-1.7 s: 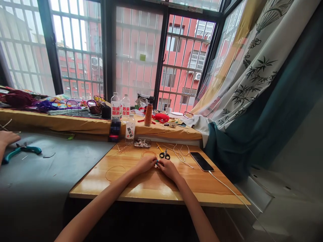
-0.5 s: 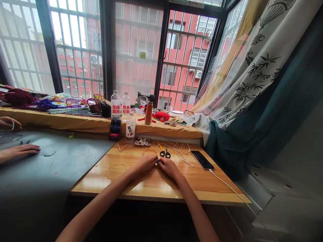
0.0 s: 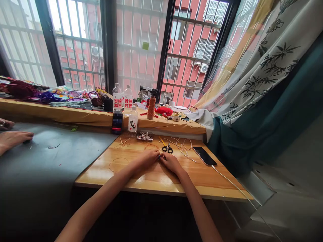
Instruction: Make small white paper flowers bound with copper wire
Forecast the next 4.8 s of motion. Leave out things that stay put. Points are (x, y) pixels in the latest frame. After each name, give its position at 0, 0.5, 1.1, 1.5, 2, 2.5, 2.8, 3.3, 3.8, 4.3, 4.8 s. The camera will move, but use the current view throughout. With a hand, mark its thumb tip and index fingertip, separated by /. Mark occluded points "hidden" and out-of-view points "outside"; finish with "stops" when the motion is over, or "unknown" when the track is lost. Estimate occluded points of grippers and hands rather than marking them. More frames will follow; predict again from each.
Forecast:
left hand: (158, 157)/(158, 158) (158, 158)/(159, 159) (161, 150)/(160, 154) (160, 150)/(159, 154) (162, 150)/(162, 148) (161, 151)/(161, 152) (162, 152)/(162, 152) (161, 153)/(162, 153) (158, 150)/(160, 148) stops
right hand: (161, 158)/(160, 159) (161, 158)/(161, 159) (162, 153)/(162, 154) (163, 152)/(161, 151) (164, 150)/(163, 151) (163, 151)/(163, 155) (164, 151)/(165, 157) (163, 151)/(164, 158) (164, 150)/(163, 154) (162, 152)/(162, 156) (162, 152)/(161, 156)

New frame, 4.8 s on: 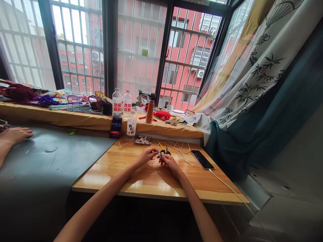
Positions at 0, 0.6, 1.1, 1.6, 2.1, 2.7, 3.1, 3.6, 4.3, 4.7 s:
right hand: (160, 156)/(159, 160) (161, 155)/(158, 159) (161, 156)/(159, 157) (163, 155)/(162, 155) (163, 155)/(162, 155) (163, 156)/(162, 154) (163, 156)/(163, 154) (163, 156)/(163, 152) (161, 158)/(158, 157) (161, 157)/(157, 158)

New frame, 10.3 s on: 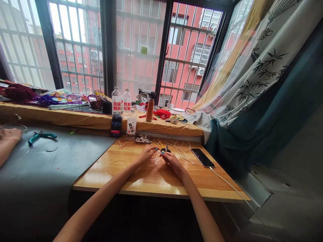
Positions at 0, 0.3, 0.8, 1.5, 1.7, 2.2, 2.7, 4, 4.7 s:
left hand: (157, 149)/(159, 150) (161, 154)/(163, 153) (161, 155)/(162, 155) (159, 155)/(160, 155) (159, 155)/(160, 156) (160, 153)/(160, 155) (159, 154)/(160, 154) (159, 154)/(161, 155) (157, 157)/(161, 157)

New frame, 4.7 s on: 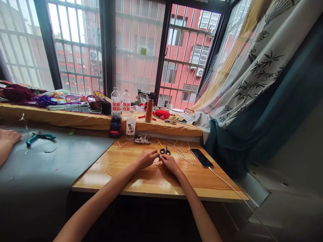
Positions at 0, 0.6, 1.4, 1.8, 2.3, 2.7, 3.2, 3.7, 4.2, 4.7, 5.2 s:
left hand: (156, 157)/(160, 158) (156, 154)/(159, 156) (157, 157)/(159, 158) (156, 155)/(158, 155) (157, 155)/(158, 156) (157, 157)/(158, 158) (157, 156)/(157, 157) (157, 153)/(157, 156) (157, 151)/(159, 152) stops
right hand: (160, 158)/(159, 162) (159, 158)/(157, 161) (161, 155)/(161, 159) (157, 158)/(157, 163) (161, 154)/(161, 157) (161, 154)/(161, 159) (158, 159)/(157, 163) (158, 157)/(158, 156) (161, 152)/(163, 149) (163, 151)/(160, 154) (158, 158)/(156, 161)

